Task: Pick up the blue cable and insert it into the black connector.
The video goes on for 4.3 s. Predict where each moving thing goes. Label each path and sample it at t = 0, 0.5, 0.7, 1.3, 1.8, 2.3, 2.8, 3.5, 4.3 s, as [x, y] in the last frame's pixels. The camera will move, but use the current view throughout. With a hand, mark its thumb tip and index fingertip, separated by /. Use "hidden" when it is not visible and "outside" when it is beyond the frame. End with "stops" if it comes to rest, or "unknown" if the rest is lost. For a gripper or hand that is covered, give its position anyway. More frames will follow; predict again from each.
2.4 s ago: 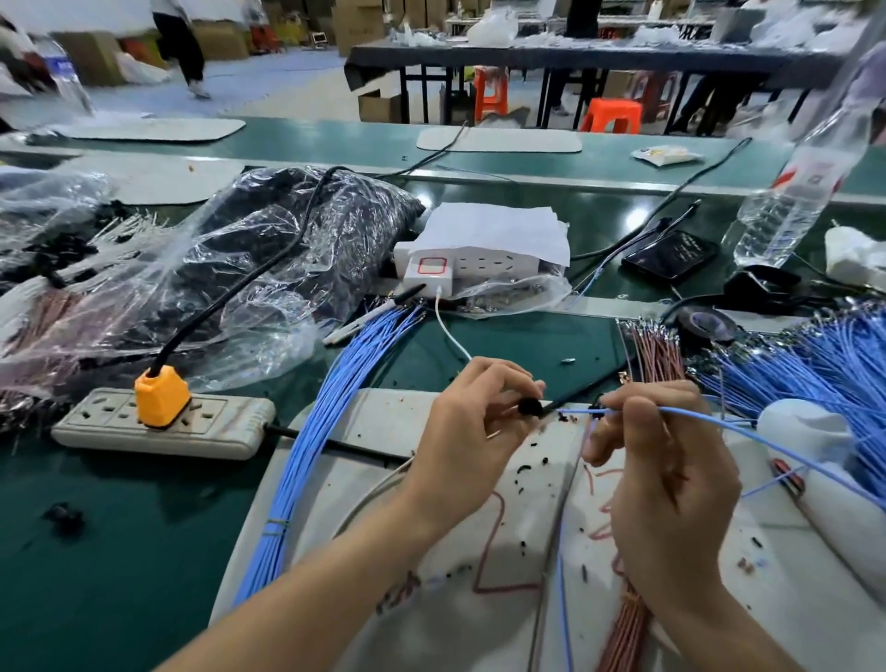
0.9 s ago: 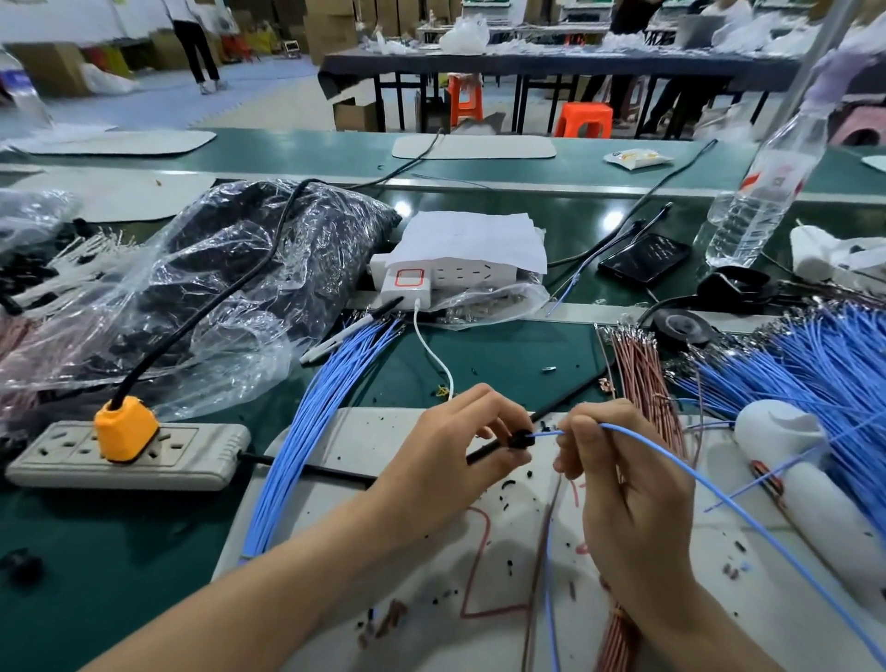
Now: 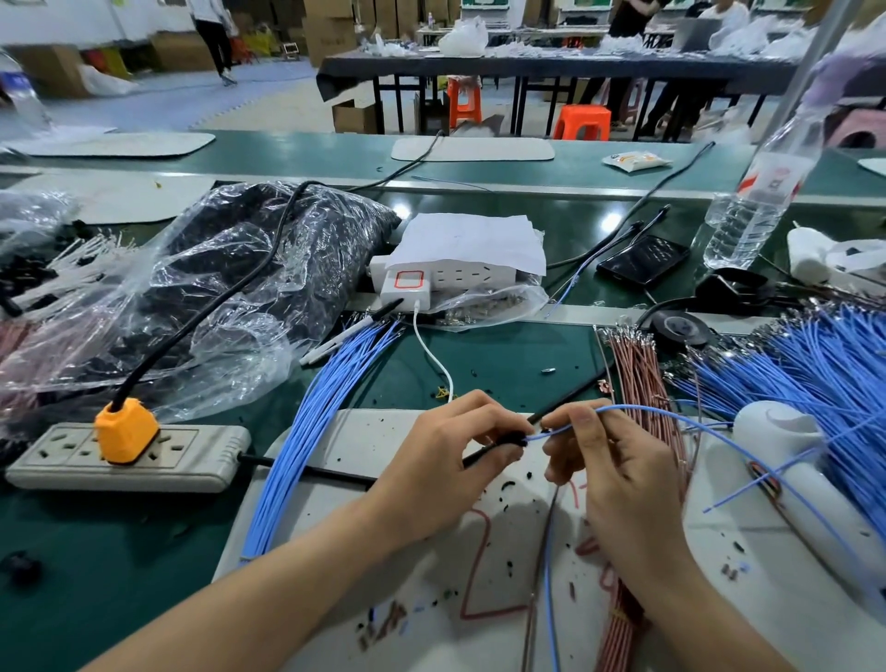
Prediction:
small black connector: [512, 441] [516, 441] [513, 439] [515, 434] [520, 447] [683, 379] [527, 445] stops
single blue cable: [727, 442] [712, 434] [707, 454] [705, 463] [700, 503] [603, 331] [451, 368] [443, 361] [443, 364]
left hand: [514, 441]/[529, 421] [507, 429]/[533, 391] [504, 417]/[527, 401] [520, 443]/[523, 420] [532, 455]/[502, 441] [394, 347]/[406, 301] [514, 440]/[524, 409] [512, 439]/[514, 431] [519, 448]/[521, 436]
right hand: [580, 401]/[544, 423] [572, 405]/[542, 421] [541, 412]/[533, 426] [534, 428]/[533, 443] [521, 421]/[537, 455] [686, 362]/[706, 376] [512, 442]/[516, 423] [512, 443]/[523, 430] [500, 447]/[529, 448]

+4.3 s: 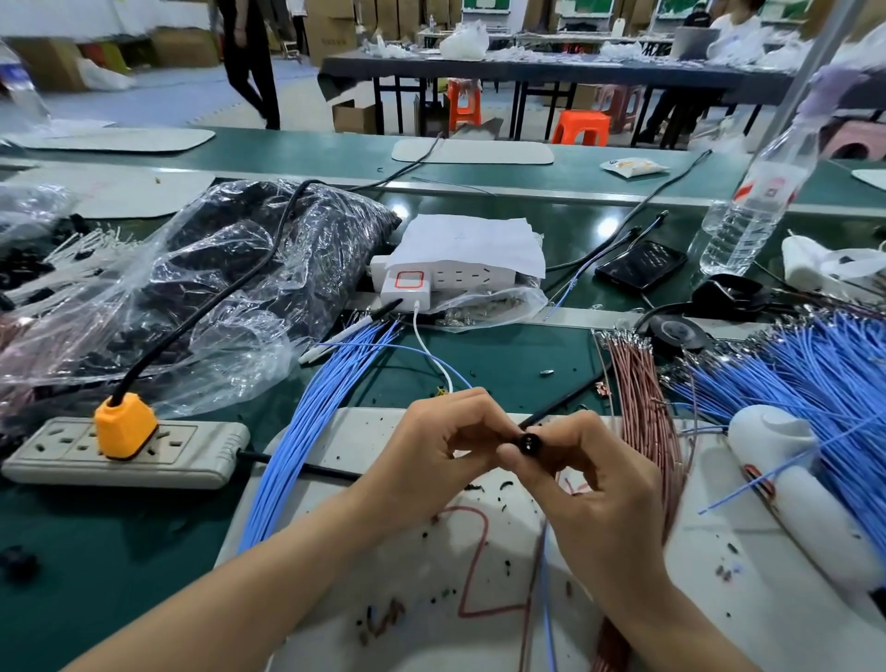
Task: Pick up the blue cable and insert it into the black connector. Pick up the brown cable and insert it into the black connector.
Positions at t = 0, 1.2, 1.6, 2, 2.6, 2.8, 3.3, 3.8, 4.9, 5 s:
small black connector: [529, 443] [476, 398] [481, 404] [491, 418] [489, 418] [437, 367] [444, 367] [485, 397] [505, 437] [505, 437]
single blue cable: [443, 363] [442, 348] [451, 350] [452, 355] [457, 346] [423, 317] [426, 325] [423, 346] [439, 360] [439, 359]
single brown cable: hidden [607, 425] [601, 416] [591, 417] [511, 417] [494, 431] [548, 338] [552, 418] [703, 417] [704, 418]
left hand: [517, 448]/[519, 435] [499, 410]/[508, 385] [501, 413]/[512, 387] [514, 426]/[522, 402] [502, 424]/[520, 392] [460, 375]/[466, 339] [461, 379]/[473, 339] [501, 409]/[496, 387] [515, 442]/[531, 408] [519, 441]/[537, 406]
right hand: [499, 445]/[527, 447] [599, 427]/[609, 438] [595, 421]/[604, 433] [586, 421]/[592, 428] [524, 428]/[524, 419] [517, 451]/[501, 455] [575, 399]/[541, 390] [612, 387]/[585, 375] [581, 414]/[548, 412] [579, 418]/[549, 412]

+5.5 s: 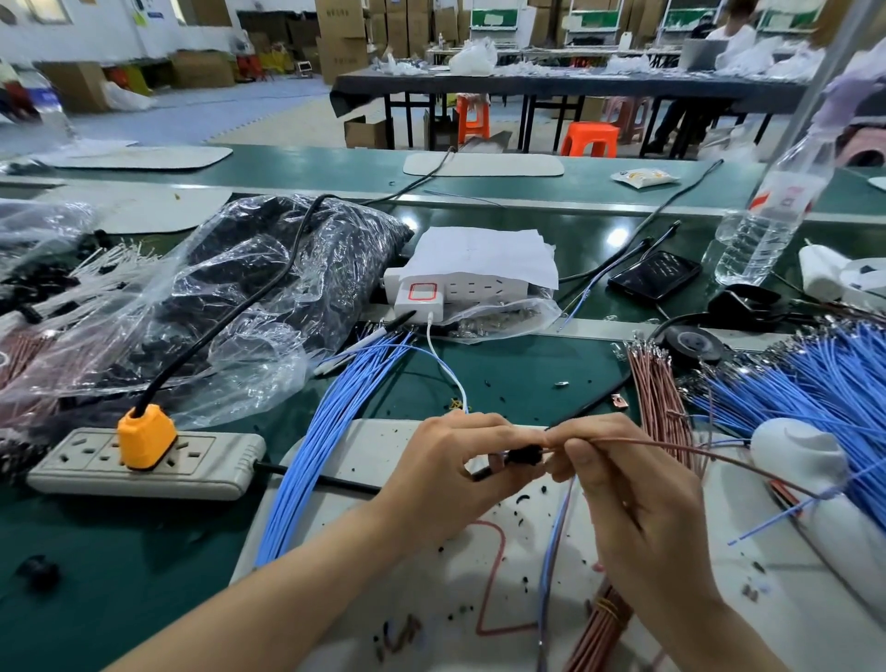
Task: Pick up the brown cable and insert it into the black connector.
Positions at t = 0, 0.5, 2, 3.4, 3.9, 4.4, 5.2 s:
small black connector: [523, 454] [522, 444] [537, 467] [548, 473] [533, 450] [466, 379] [470, 383]
single blue cable: [446, 367] [446, 366] [462, 361] [473, 364] [456, 356] [426, 329] [423, 323]
single brown cable: [720, 457] [711, 466] [518, 550] [549, 558] [553, 545] [534, 533] [527, 526]
left hand: [539, 458]/[551, 427] [541, 455]/[553, 418] [547, 463]/[555, 438] [549, 469]/[557, 443] [545, 459]/[541, 436] [483, 386]/[476, 379] [489, 391]/[477, 376]
right hand: [577, 434]/[546, 436] [542, 450]/[534, 396] [511, 475]/[528, 482] [540, 478]/[525, 467] [528, 469]/[537, 455] [540, 316]/[519, 310] [484, 325]/[477, 308]

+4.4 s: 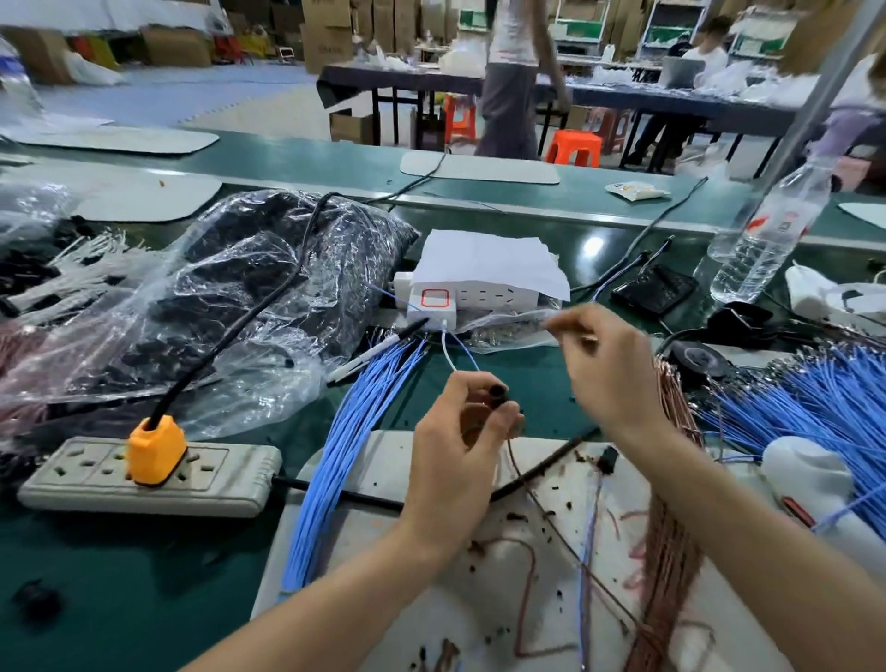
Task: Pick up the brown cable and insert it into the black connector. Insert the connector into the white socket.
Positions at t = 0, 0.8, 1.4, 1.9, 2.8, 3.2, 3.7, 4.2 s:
small black connector: [497, 394] [500, 397] [542, 442] [547, 437] [556, 448] [568, 465] stops
single blue cable: [457, 341] [453, 335] [485, 356] [481, 354] [480, 363] [481, 369] stops
single brown cable: [570, 551] [563, 544] [583, 559] [581, 566] [577, 557] [583, 563] stops
left hand: [514, 401]/[509, 394] [518, 406]/[511, 391] [558, 457]/[554, 435] [559, 450]/[560, 427] [575, 461]/[573, 433] [579, 474]/[583, 443] stops
right hand: [563, 329]/[542, 323] [497, 334]/[489, 316] [580, 439]/[574, 423] [543, 460]/[549, 431] [544, 459]/[545, 444] [552, 460]/[544, 447] [553, 456]/[547, 442] [559, 453]/[555, 449]

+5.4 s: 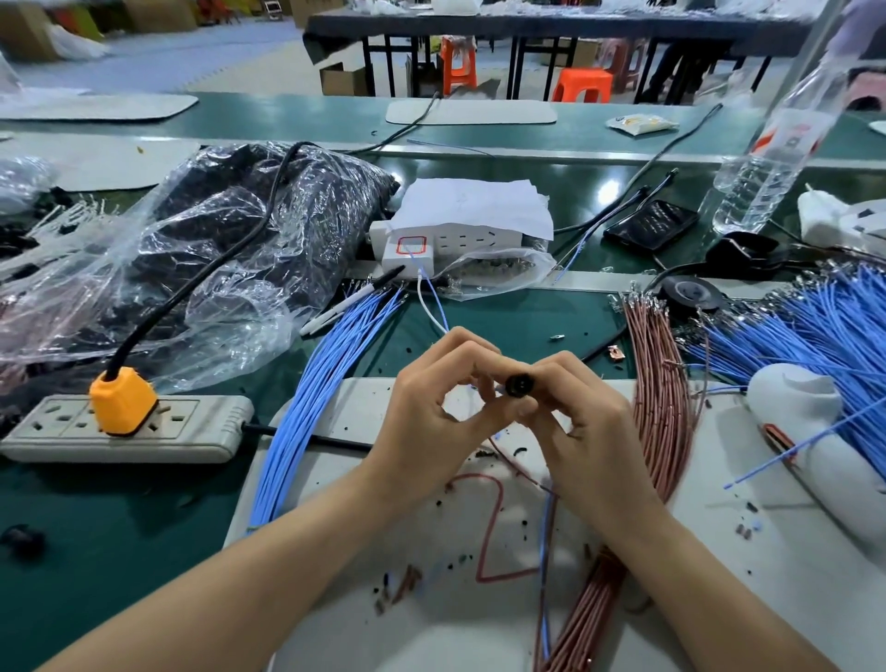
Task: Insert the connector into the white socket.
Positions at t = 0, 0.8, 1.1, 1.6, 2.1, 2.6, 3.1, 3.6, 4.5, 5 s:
small black connector: [518, 385] [488, 339] [516, 364] [527, 378] [532, 382] [501, 356] [513, 375] [514, 374] [511, 376] [505, 376]
single brown cable: [533, 481] [516, 471] [519, 471] [534, 450] [532, 449] [524, 450] [678, 494] [671, 496] [658, 505] [658, 512]
left hand: [532, 393]/[529, 366] [494, 351]/[509, 333] [511, 373]/[531, 341] [530, 383]/[540, 353] [525, 380]/[543, 356] [503, 360]/[514, 351] [513, 375]/[522, 362] [511, 372]/[512, 363] [510, 378]/[512, 360] [506, 376]/[512, 355]
right hand: [510, 390]/[502, 385] [495, 397]/[504, 396] [498, 394]/[507, 381] [525, 394]/[523, 376] [524, 389]/[524, 377] [507, 388]/[514, 383] [502, 391]/[506, 386] [503, 384]/[502, 380] [503, 387]/[505, 389] [502, 388]/[502, 392]

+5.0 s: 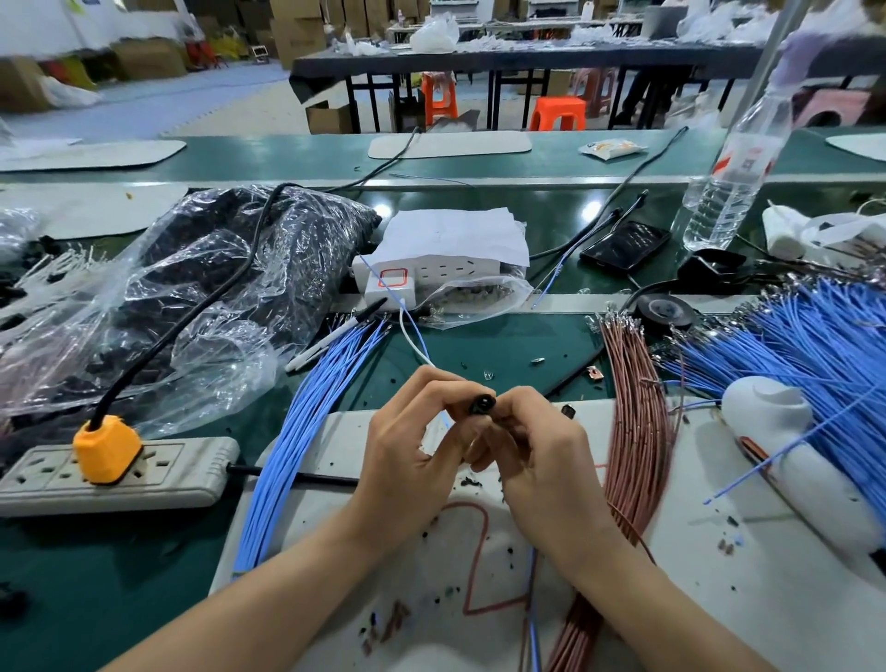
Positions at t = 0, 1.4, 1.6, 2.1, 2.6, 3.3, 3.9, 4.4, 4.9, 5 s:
small black connector: [482, 405] [493, 415] [492, 417] [490, 416] [491, 421] [486, 412] [499, 401] stops
left hand: [481, 405]/[486, 385] [493, 418]/[496, 391] [493, 419]/[494, 392] [485, 416]/[489, 391] [493, 420]/[493, 392] [484, 412]/[489, 385] [481, 408]/[482, 387] stops
right hand: [481, 416]/[479, 421] [484, 421]/[475, 414] [483, 423]/[474, 416] [483, 421]/[478, 422] [481, 426]/[474, 420] [483, 419]/[477, 414] [495, 408]/[492, 384] stops

